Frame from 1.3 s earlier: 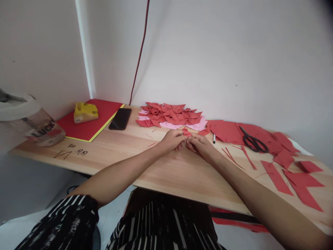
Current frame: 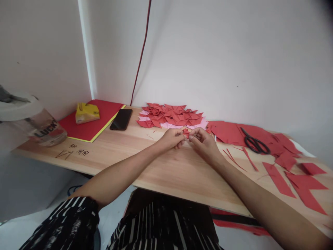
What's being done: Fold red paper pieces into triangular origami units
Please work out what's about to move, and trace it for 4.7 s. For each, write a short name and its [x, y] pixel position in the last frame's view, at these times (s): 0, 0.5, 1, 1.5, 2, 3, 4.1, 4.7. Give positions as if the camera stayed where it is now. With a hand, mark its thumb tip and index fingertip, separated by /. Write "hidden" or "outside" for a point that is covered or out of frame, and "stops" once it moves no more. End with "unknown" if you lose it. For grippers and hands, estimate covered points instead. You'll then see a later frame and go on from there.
left hand: [185, 138]/[184, 141] [184, 136]/[185, 138] [181, 133]/[181, 133] [184, 137]/[186, 139] [182, 136]/[185, 140] [185, 131]/[186, 138] [185, 134]/[188, 140] [185, 139]/[183, 143]
right hand: [189, 137]/[190, 136] [191, 136]/[191, 136] [192, 135]/[193, 135] [190, 137]/[190, 136] [189, 137]/[186, 134] [191, 138]/[184, 133] [190, 135]/[192, 139] [188, 139]/[190, 142]

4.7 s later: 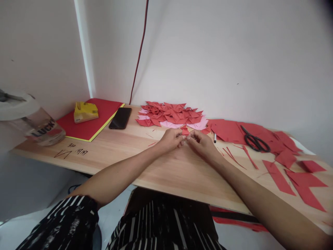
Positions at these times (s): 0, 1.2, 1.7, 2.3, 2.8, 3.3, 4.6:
small folded red origami unit: [206, 131] [206, 131] [206, 131] [202, 131] [201, 109] [195, 103] hidden
right hand: [188, 138]/[190, 140] [188, 139]/[190, 144] [210, 126]/[204, 122] [206, 130]/[204, 132] [207, 107]/[205, 110] [196, 97]/[195, 100] [185, 132]/[183, 137]

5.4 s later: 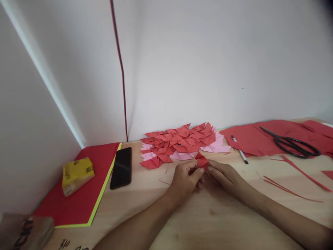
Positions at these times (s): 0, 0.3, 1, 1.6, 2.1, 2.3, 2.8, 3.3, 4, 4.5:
left hand: [204, 169]/[202, 178] [204, 168]/[200, 174] [210, 172]/[202, 175] [205, 171]/[202, 176] [205, 170]/[201, 175] [206, 171]/[199, 175] [204, 172]/[198, 177] [205, 172]/[202, 178] [205, 172]/[200, 178] [175, 154]/[181, 152]
right hand: [208, 167]/[207, 178] [205, 168]/[205, 176] [210, 173]/[208, 182] [213, 171]/[211, 180] [212, 171]/[215, 180] [210, 171]/[214, 180] [210, 171]/[218, 180] [212, 171]/[217, 181] [209, 171]/[217, 181] [211, 166]/[220, 178]

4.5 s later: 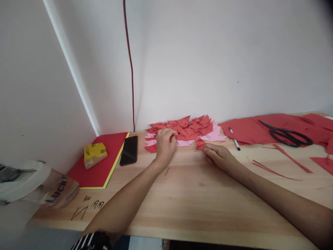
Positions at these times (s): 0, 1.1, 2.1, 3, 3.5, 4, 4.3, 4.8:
left hand: [174, 139]/[179, 137] [159, 137]/[160, 129] [163, 138]/[164, 130] [163, 129]/[164, 127] [182, 145]/[185, 141] [202, 151]/[197, 155] [202, 154]/[198, 157] [201, 153]/[199, 157]
right hand: [204, 149]/[211, 159] [203, 150]/[210, 160] [203, 150]/[210, 160] [202, 151]/[212, 159] [203, 149]/[209, 158] [201, 153]/[205, 163] [202, 155]/[202, 165] [202, 153]/[205, 164]

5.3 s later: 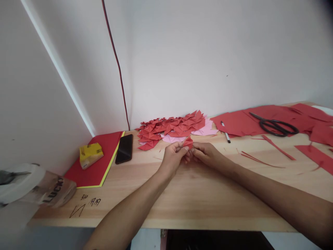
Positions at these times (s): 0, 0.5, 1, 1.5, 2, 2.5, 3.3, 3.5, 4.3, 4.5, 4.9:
left hand: [190, 147]/[188, 151] [193, 148]/[189, 152] [192, 147]/[189, 154] [192, 146]/[189, 153] [194, 151]/[194, 155] [188, 145]/[186, 145] [188, 148]/[185, 147] [187, 146]/[183, 146] [177, 139]/[175, 141] [174, 138]/[174, 140] [174, 137]/[171, 139]
right hand: [192, 151]/[192, 159] [191, 151]/[194, 160] [191, 151]/[194, 160] [192, 152]/[194, 160] [195, 144]/[197, 150] [193, 143]/[195, 147] [192, 143]/[194, 149] [192, 143]/[194, 149] [193, 141]/[196, 149] [192, 142]/[196, 152] [192, 144]/[193, 146]

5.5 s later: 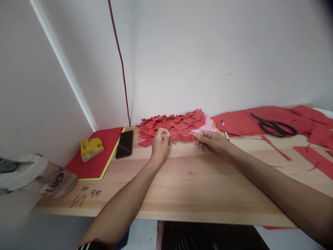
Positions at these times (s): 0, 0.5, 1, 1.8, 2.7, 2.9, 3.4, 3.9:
red pleated paper strip: [184, 138] [185, 139] [186, 140] [188, 145] [190, 150] stops
left hand: [170, 133]/[169, 135] [170, 134]/[168, 136] [176, 137]/[172, 139] [188, 149]/[190, 140] [189, 147]/[187, 150] stops
right hand: [195, 136]/[199, 141] [197, 135]/[204, 141] [198, 133]/[200, 136] [193, 145]/[194, 147] [193, 149]/[193, 152] [193, 149]/[192, 151] [192, 148]/[192, 151] [195, 149]/[194, 151]

